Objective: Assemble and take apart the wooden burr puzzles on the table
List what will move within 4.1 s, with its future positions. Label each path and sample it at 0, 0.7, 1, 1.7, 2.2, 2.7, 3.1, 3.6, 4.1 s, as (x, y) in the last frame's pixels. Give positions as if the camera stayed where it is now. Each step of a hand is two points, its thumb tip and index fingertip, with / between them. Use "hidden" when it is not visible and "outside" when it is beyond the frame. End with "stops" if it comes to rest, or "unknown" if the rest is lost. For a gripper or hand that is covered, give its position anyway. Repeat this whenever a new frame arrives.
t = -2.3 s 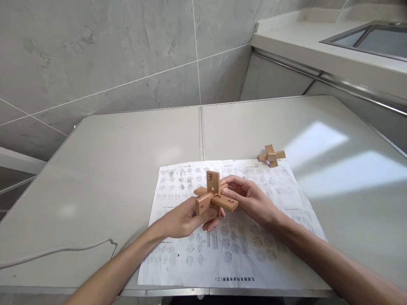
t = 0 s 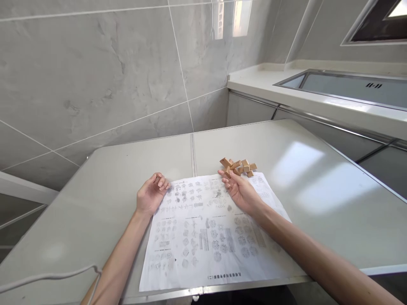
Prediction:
small light wooden burr puzzle: (247, 168) (247, 168) (247, 168) (247, 168) (247, 168) (241, 169) (243, 183) (200, 208) (185, 200)
left hand: (158, 176)/(159, 179) (158, 178)/(159, 180) (159, 177)/(160, 180) (164, 179)/(164, 184) (168, 182)/(168, 187) (171, 183)/(170, 189) (177, 188)/(174, 192) (204, 226)/(204, 193) (198, 213)/(194, 188)
right hand: (229, 171)/(226, 168) (227, 171)/(225, 172) (225, 175)/(227, 182) (260, 179)/(258, 182) (257, 174)/(254, 168) (257, 168)/(254, 172) (257, 183)/(261, 188) (231, 204)/(220, 211) (199, 202)/(203, 209)

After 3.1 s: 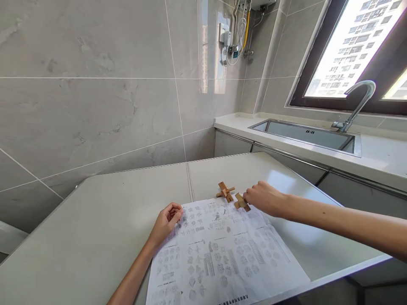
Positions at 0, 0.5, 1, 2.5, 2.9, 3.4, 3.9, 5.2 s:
small light wooden burr puzzle: (242, 202) (212, 224) (198, 220) (198, 224) (197, 221) (193, 213) (195, 213) (196, 213)
left hand: (185, 210)/(182, 215) (213, 246)/(209, 214) (206, 233)/(201, 209) (206, 234)/(203, 214) (208, 234)/(202, 212) (198, 218)/(198, 210) (204, 223)/(199, 208) (204, 227)/(195, 206)
right hand: (252, 203)/(256, 208) (235, 222)/(226, 229) (206, 223)/(210, 229) (203, 220)/(202, 227) (204, 218)/(202, 222) (201, 214)/(198, 214) (201, 207)/(202, 215) (205, 205)/(205, 215)

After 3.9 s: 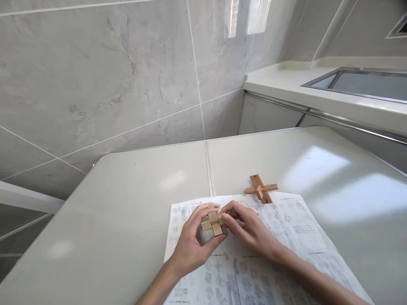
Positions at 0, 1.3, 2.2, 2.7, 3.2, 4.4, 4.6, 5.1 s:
small light wooden burr puzzle: (214, 223) (215, 225) (221, 209) (216, 219) (217, 216) (199, 209) (199, 208) (206, 213)
left hand: (225, 236)/(219, 211) (225, 241)/(213, 210) (205, 215)/(198, 196) (215, 224)/(214, 224) (216, 230)/(208, 240) (206, 217)/(194, 193) (207, 218)/(197, 195) (212, 224)/(204, 199)
right hand: (222, 214)/(223, 222) (228, 214)/(227, 225) (233, 203)/(234, 214) (228, 211)/(224, 218) (222, 218)/(224, 215) (227, 214)/(228, 214) (224, 217)/(225, 213) (221, 224)/(218, 215)

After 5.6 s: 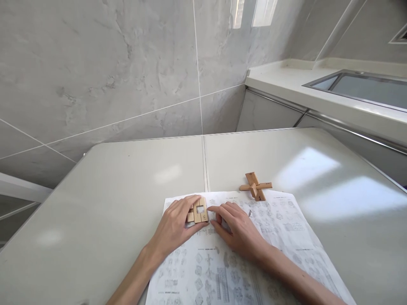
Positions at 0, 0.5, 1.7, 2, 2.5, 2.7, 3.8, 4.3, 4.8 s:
large wooden cross puzzle of flat slats: (255, 186) (255, 186) (255, 186) (255, 186) (255, 186) (255, 186) (232, 201) (220, 220) (211, 211)
small light wooden burr puzzle: (198, 212) (185, 201) (178, 202) stops
left hand: (206, 223)/(201, 199) (192, 208)/(185, 190) (185, 209)/(181, 191) (185, 208)/(180, 191) (184, 207)/(180, 189) (184, 207)/(180, 189) (199, 218)/(196, 204) (207, 225)/(214, 217) (198, 218)/(208, 213)
right hand: (215, 219)/(208, 213) (217, 218)/(210, 215) (236, 188)/(227, 197) (244, 181)/(232, 193) (247, 178)/(234, 190) (248, 179)/(235, 189) (220, 210)/(225, 226) (216, 234)/(223, 246) (212, 225)/(222, 240)

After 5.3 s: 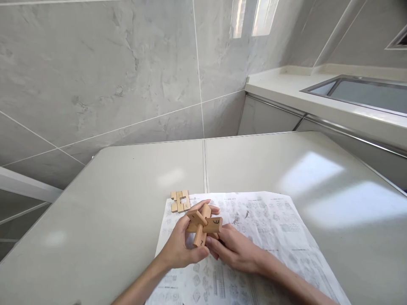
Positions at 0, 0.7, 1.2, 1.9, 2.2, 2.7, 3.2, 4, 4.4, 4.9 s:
large wooden cross puzzle of flat slats: (203, 225) (204, 223) (204, 221) (204, 221) (205, 222) (205, 216) (209, 207) (216, 196) (214, 204) (212, 213)
slotted wooden slat: hidden hidden hidden hidden hidden hidden (208, 203) (215, 197) (211, 203) (210, 216)
left hand: (206, 255)/(212, 204) (218, 252)/(206, 200) (220, 251)/(206, 199) (220, 254)/(207, 202) (219, 258)/(207, 203) (215, 249)/(205, 199) (212, 232)/(209, 226) (210, 223)/(208, 217) (207, 221)/(205, 219) (205, 220)/(203, 220)
right hand: (204, 238)/(216, 254) (215, 216)/(227, 233) (216, 213)/(226, 230) (216, 212)/(227, 230) (216, 215)/(226, 231) (218, 209)/(229, 228) (222, 203)/(233, 223) (231, 195)/(239, 218) (228, 201)/(237, 221) (225, 206)/(237, 225)

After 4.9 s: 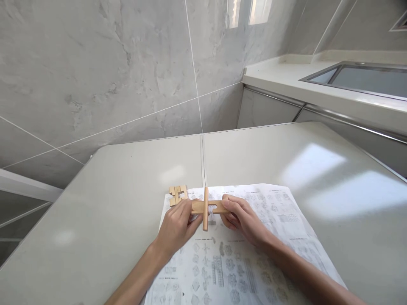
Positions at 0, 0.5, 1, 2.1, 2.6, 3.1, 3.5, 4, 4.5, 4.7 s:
large wooden cross puzzle of flat slats: (209, 207) (210, 210) (208, 215) (213, 211) (216, 209) (220, 197) (219, 191) (218, 192) (222, 202) (215, 217)
slotted wooden slat: (206, 209) (207, 212) (204, 218) (198, 217) (197, 215) (194, 204) (208, 229) (209, 232) (201, 221) (194, 220)
left hand: (202, 213)/(200, 213) (214, 237)/(196, 191) (214, 246)/(192, 192) (211, 237)/(198, 194) (208, 236)/(196, 193) (205, 219)/(194, 186) (213, 243)/(222, 212) (205, 250)/(227, 223) (196, 230)/(215, 214) (194, 219)/(203, 208)
right hand: (221, 199)/(233, 217) (221, 201)/(234, 218) (216, 207)/(230, 222) (221, 204)/(236, 216) (224, 200)/(239, 213) (230, 190)/(237, 209) (230, 187)/(233, 207) (229, 187)/(235, 207) (231, 190)/(240, 211) (223, 205)/(235, 221)

